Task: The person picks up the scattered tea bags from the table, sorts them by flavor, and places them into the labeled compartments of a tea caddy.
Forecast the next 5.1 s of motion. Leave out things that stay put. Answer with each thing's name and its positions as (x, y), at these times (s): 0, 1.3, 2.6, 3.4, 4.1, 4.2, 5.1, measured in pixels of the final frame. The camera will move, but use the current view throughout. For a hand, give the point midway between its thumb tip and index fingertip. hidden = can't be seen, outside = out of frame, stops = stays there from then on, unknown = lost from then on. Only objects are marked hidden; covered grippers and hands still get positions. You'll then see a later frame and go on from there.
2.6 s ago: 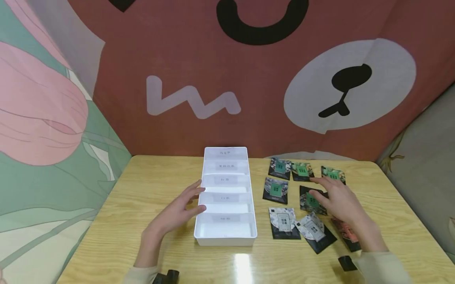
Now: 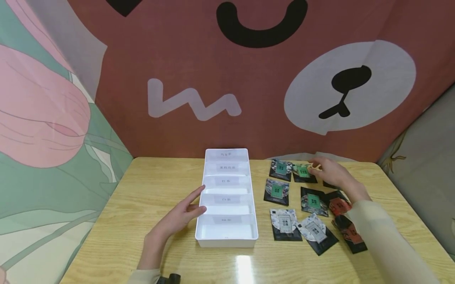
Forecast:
green and black tea bag packet: (304, 173) (303, 173) (302, 175) (305, 174) (305, 172) (305, 171) (297, 162)
right hand: (310, 166) (310, 165) (312, 171) (315, 167) (316, 162) (317, 161) (310, 152)

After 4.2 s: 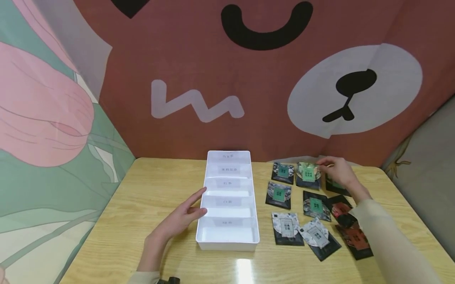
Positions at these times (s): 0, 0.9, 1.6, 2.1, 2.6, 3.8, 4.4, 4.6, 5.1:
green and black tea bag packet: (308, 174) (300, 165) (279, 155) (266, 152) (255, 146) (237, 150) (239, 153) (237, 157) (237, 157)
right hand: (320, 165) (312, 155) (293, 146) (278, 141) (267, 137) (248, 143) (248, 146) (250, 147) (253, 149)

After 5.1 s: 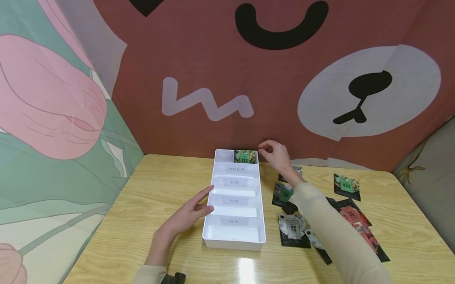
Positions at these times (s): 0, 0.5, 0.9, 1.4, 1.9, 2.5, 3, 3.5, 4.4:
right hand: (261, 149) (270, 152) (277, 154) (285, 158) (293, 158) (305, 163) (322, 164) (328, 169) (339, 175)

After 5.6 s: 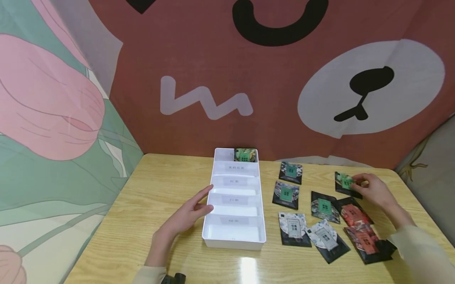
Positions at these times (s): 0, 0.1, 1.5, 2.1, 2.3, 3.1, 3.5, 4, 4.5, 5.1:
green and black tea bag packet: (348, 184) (348, 184) (348, 184) (347, 184) (346, 185) (346, 186) (346, 183) (346, 178) (344, 174) (338, 169)
right hand: (353, 182) (354, 182) (360, 184) (361, 185) (360, 186) (362, 190) (360, 188) (360, 179) (359, 173) (352, 167)

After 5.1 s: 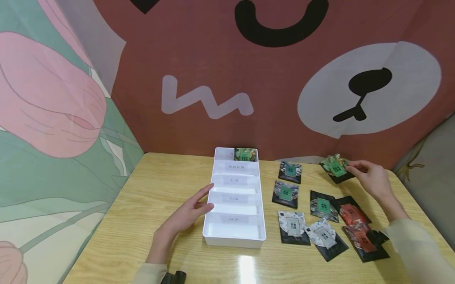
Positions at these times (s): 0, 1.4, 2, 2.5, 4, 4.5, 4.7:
green and black tea bag packet: (337, 168) (309, 160) (292, 157) (282, 155) (256, 147) (249, 146) (247, 146)
right hand: (350, 167) (321, 157) (302, 154) (293, 152) (265, 143) (258, 142) (255, 141)

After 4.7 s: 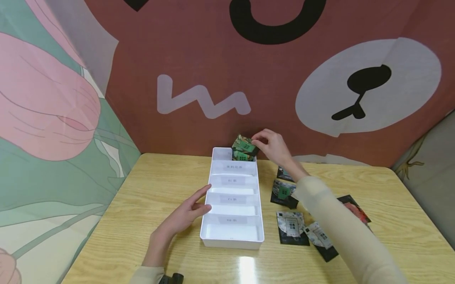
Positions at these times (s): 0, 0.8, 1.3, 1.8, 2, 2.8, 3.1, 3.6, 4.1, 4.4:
green and black tea bag packet: (245, 146) (242, 152) (238, 157) stops
right hand: (253, 141) (250, 147) (252, 148) (258, 149) (261, 149) (281, 156) (285, 158) (289, 164) (293, 167) (295, 167)

